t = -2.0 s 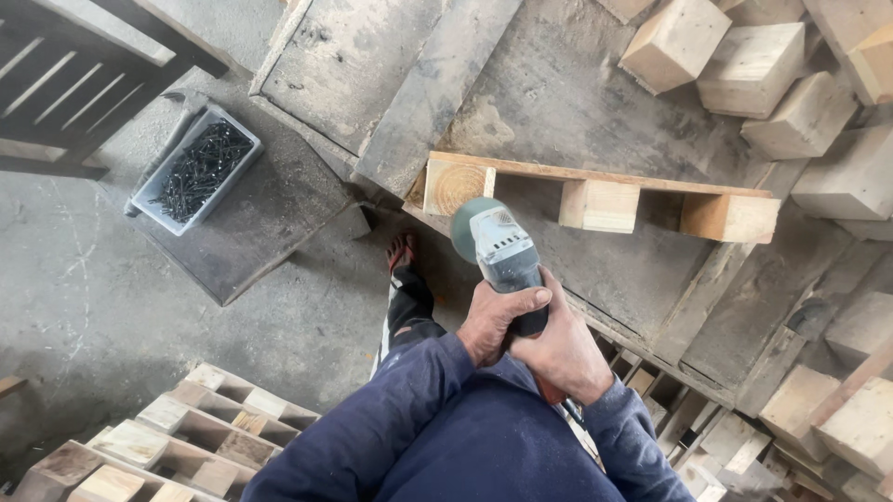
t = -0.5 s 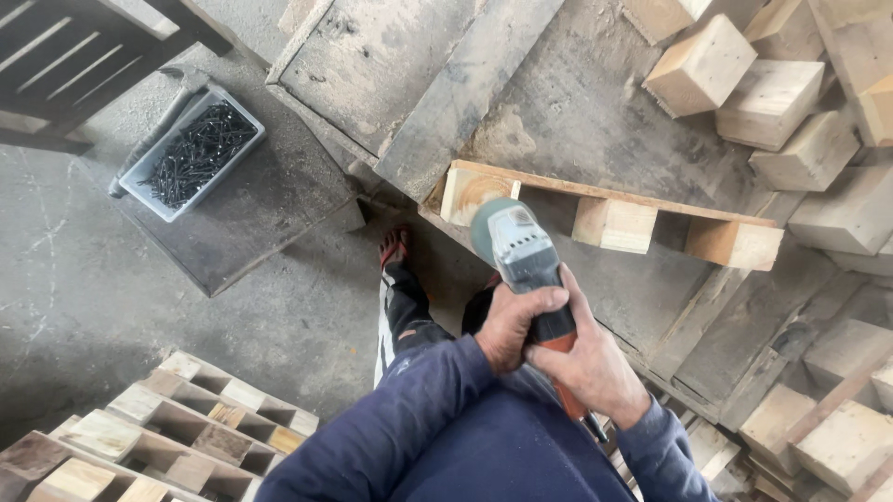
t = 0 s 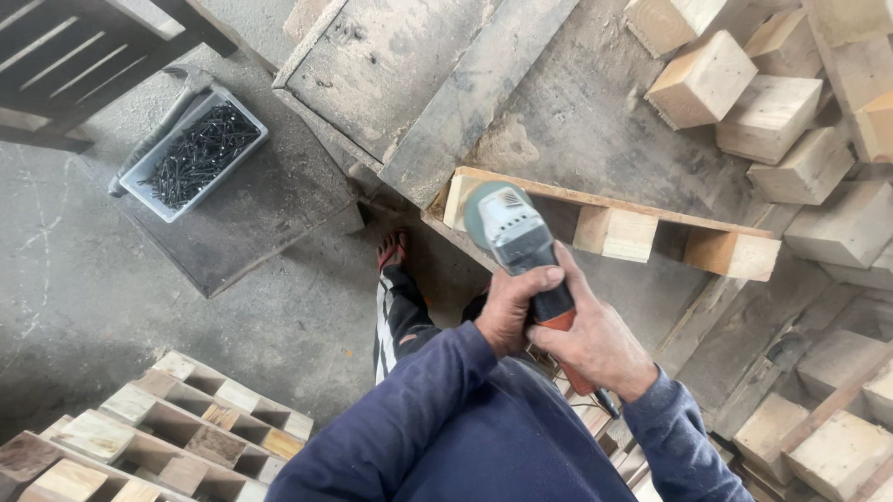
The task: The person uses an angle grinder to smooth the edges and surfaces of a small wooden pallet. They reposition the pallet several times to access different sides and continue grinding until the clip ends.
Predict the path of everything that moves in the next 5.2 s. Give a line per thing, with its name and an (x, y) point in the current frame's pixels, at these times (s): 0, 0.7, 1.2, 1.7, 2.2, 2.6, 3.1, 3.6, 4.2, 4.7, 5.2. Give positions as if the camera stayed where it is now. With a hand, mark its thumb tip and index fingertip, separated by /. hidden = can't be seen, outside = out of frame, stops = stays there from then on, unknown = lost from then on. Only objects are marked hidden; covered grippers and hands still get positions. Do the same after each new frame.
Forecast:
orange and black angle grinder: (530, 259) (553, 247) (542, 251) (517, 259) (513, 240) (507, 247) (547, 257) (550, 288) (552, 251) (511, 277) (524, 303)
left hand: (553, 275)/(557, 256) (574, 260)/(576, 243) (564, 269)/(569, 254) (540, 278)/(546, 262) (533, 260)/(537, 245) (526, 264)/(532, 253) (569, 288)/(570, 266) (580, 295)/(577, 274) (576, 268)/(578, 262) (536, 295)/(540, 279) (547, 314)/(551, 292)
right hand: (534, 335)/(565, 243) (553, 323)/(586, 228) (551, 331)/(579, 235) (535, 341)/(556, 246) (525, 323)/(546, 227) (524, 330)/(540, 231) (550, 341)/(581, 248) (554, 358)/(580, 261) (557, 334)/(586, 241) (527, 358)/(552, 260) (539, 377)/(560, 277)

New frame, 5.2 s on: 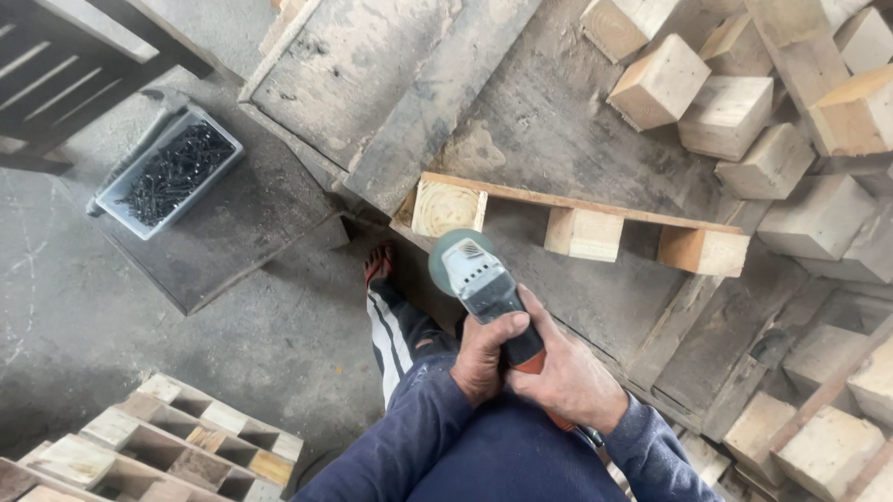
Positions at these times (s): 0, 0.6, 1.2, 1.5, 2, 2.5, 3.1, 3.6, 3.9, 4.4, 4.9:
orange and black angle grinder: (495, 304) (518, 305) (618, 312) (615, 277) (611, 287) (613, 303) (623, 297) (640, 296) (648, 312) (646, 295) (655, 291)
left hand: (517, 312)/(521, 293) (543, 325)/(544, 309) (639, 333)/(635, 326) (638, 292)/(633, 284) (633, 305)/(628, 295) (639, 318)/(633, 304) (648, 310)/(637, 294) (663, 314)/(654, 303) (669, 320)/(660, 309) (669, 309)/(658, 297) (683, 307)/(667, 293)
right hand: (514, 375)/(529, 277) (535, 381)/(553, 293) (619, 382)/(651, 309) (626, 347)/(646, 267) (622, 354)/(638, 276) (639, 372)/(637, 284) (655, 363)/(647, 278) (671, 370)/(669, 286) (682, 380)/(678, 291) (668, 364)/(670, 281) (675, 359)/(679, 280)

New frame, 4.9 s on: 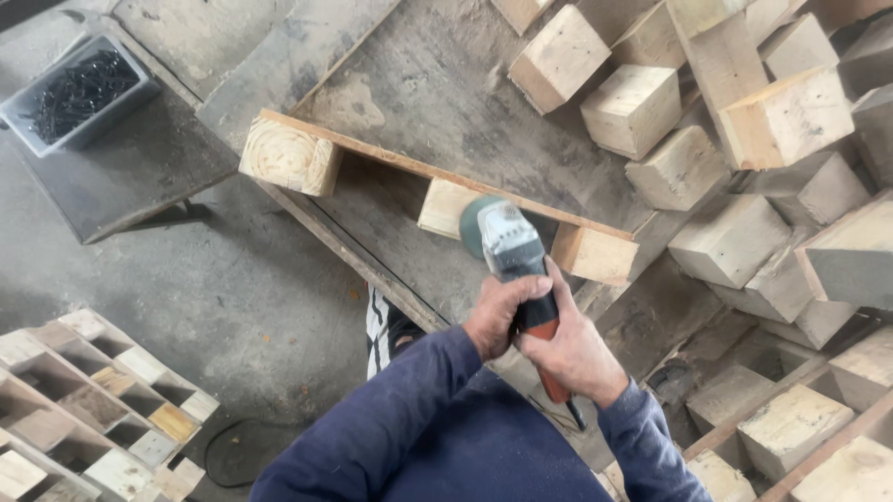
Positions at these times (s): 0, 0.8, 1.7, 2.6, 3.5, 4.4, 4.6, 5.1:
orange and black angle grinder: (522, 265) (492, 242) (517, 305) (624, 322) (630, 312) (659, 338) (659, 338) (659, 345)
left hand: (540, 284)/(544, 272) (510, 256)/(517, 250) (534, 321)/(535, 301) (644, 343)/(640, 342) (643, 340)/(638, 341) (678, 356)/(666, 361) (681, 359)/(669, 358) (677, 368)/(663, 362)
right hand: (522, 340)/(554, 257) (499, 318)/(527, 230) (522, 373)/(547, 288) (604, 388)/(652, 330) (604, 367)/(653, 336) (632, 379)/(684, 348) (631, 382)/(678, 354) (625, 388)/(675, 363)

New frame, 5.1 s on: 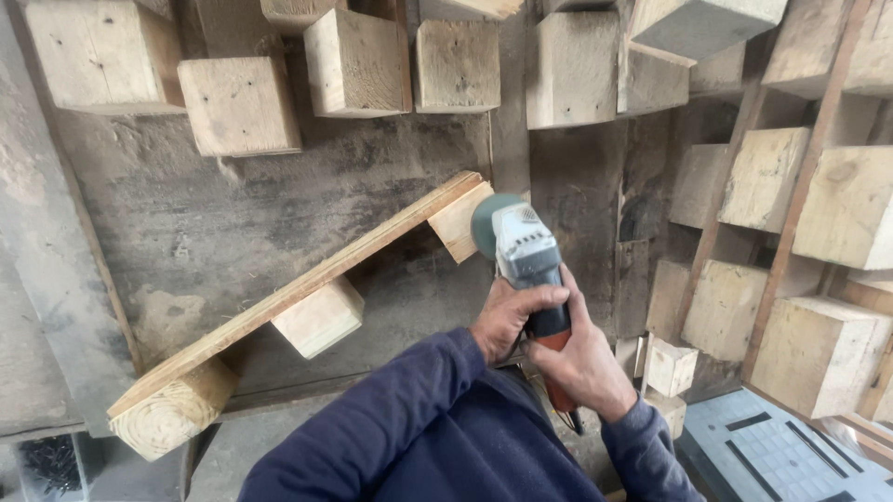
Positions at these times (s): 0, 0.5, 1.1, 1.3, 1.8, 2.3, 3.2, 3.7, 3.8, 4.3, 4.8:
orange and black angle grinder: (536, 275) (548, 285) (561, 301) (562, 289) (521, 331) (578, 290) (551, 294) (555, 294) (558, 281) (560, 271) (557, 260)
left hand: (556, 295)/(556, 280) (574, 307)/(573, 295) (589, 313)/(588, 298) (587, 306)/(589, 292) (547, 341)/(538, 306) (602, 309)/(599, 286) (577, 310)/(570, 279) (583, 309)/(580, 288) (586, 291)/(584, 275) (588, 287)/(585, 269) (584, 274)/(584, 259)
right hand: (532, 348)/(569, 266) (554, 361)/(583, 279) (578, 373)/(593, 281) (579, 364)/(593, 275) (553, 390)/(548, 301) (590, 359)/(612, 273) (573, 360)/(583, 268) (576, 364)/(582, 267) (581, 350)/(589, 257) (582, 344)/(589, 250) (579, 333)/(589, 241)

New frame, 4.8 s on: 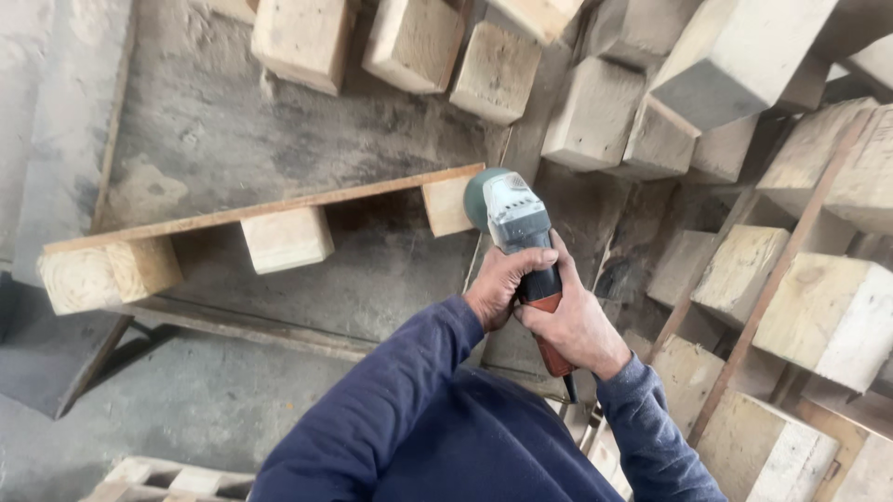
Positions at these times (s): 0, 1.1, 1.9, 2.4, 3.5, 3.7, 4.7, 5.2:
orange and black angle grinder: (526, 241) (516, 258) (368, 207) (235, 205) (111, 234) (186, 216) (451, 214) (470, 213)
left hand: (547, 258)/(551, 253) (539, 276)/(542, 267) (385, 219)/(399, 206) (248, 213)/(260, 190) (114, 234)/(150, 214) (190, 225)/(217, 206) (453, 237)/(463, 235) (473, 234)/(479, 234)
right hand: (526, 314)/(560, 236) (510, 330)/(547, 255) (371, 273)/(401, 190) (260, 270)/(251, 176) (157, 285)/(119, 198) (219, 279)/(213, 191) (402, 265)/(482, 229) (413, 253)/(489, 229)

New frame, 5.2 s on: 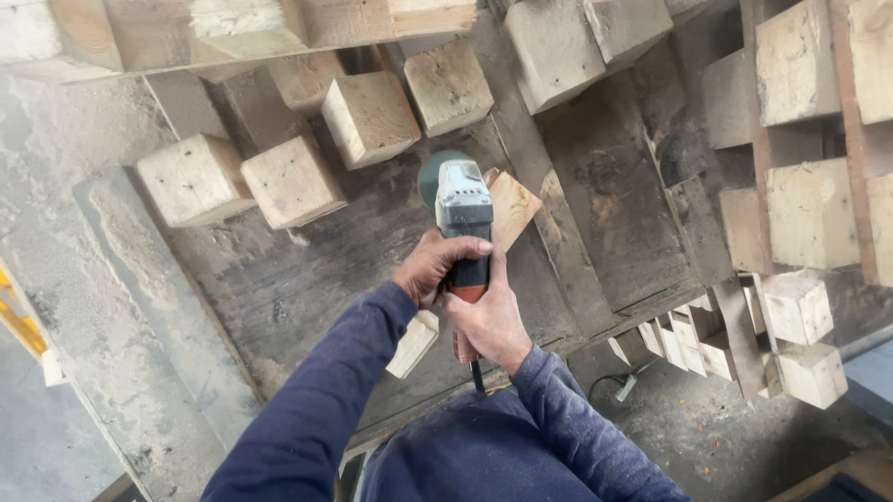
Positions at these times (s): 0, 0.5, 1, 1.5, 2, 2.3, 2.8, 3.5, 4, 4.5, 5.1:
orange and black angle grinder: (467, 230) (433, 296) (387, 345) (346, 343) (302, 387) (282, 426) (387, 365) (598, 369) (547, 444) outside outside
wooden pallet piece (plank with three blocks): (409, 332) (409, 332) (409, 332) (409, 332) (409, 332) (409, 332) (409, 332) (336, 314) (347, 346) (342, 340) (375, 331)
left hand: (482, 246)/(487, 239) (451, 316)/(450, 296) (408, 357)/(411, 335) (364, 347)/(368, 318) (311, 393)/(320, 356) (283, 432)/(291, 392) (408, 391)/(401, 345) (366, 355)/(316, 299) (363, 369)/(308, 300) (339, 388)/(341, 295) (478, 385)/(480, 340)
right hand: (446, 296)/(492, 230) (433, 373)/(467, 288) (412, 417)/(413, 322) (390, 398)/(353, 319) (362, 423)/(308, 355) (342, 451)/(281, 391) (401, 417)/(392, 345) (589, 403)/(589, 356) (534, 461)/(531, 437) outside/(548, 499) outside

